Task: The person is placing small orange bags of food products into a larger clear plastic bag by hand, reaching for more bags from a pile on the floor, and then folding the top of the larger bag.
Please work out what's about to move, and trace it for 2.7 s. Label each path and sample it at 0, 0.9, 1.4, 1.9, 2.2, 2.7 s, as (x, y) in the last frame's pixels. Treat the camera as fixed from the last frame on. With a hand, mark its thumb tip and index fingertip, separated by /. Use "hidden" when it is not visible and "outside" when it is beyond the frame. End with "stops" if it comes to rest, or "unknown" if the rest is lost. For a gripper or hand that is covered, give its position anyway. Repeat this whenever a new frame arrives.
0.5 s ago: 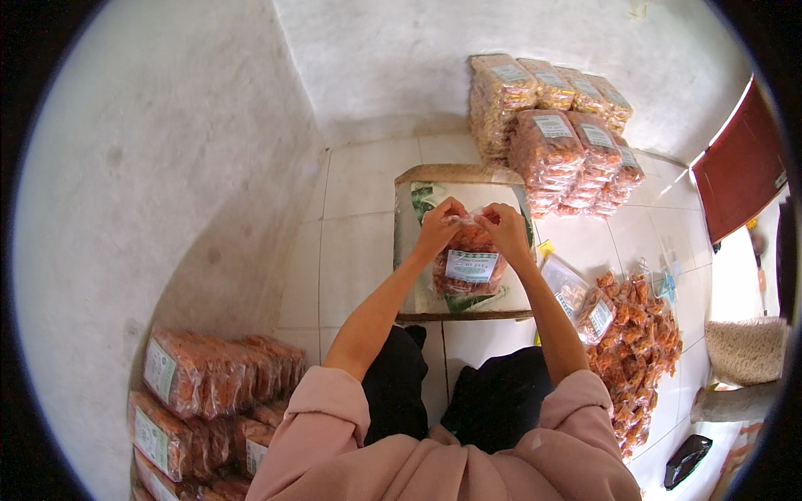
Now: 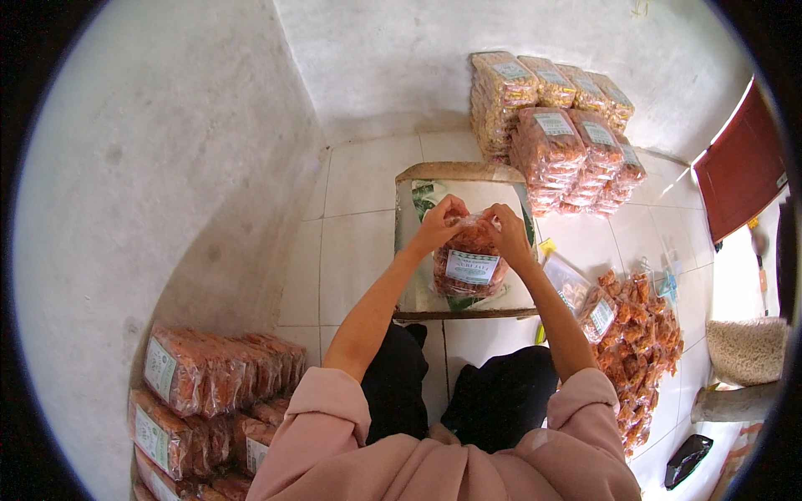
right hand: (484, 223)/(489, 218) (500, 209)/(503, 199) (490, 223)/(492, 211) (486, 228)/(485, 220) (483, 229)/(482, 218) (482, 221)/(486, 215)

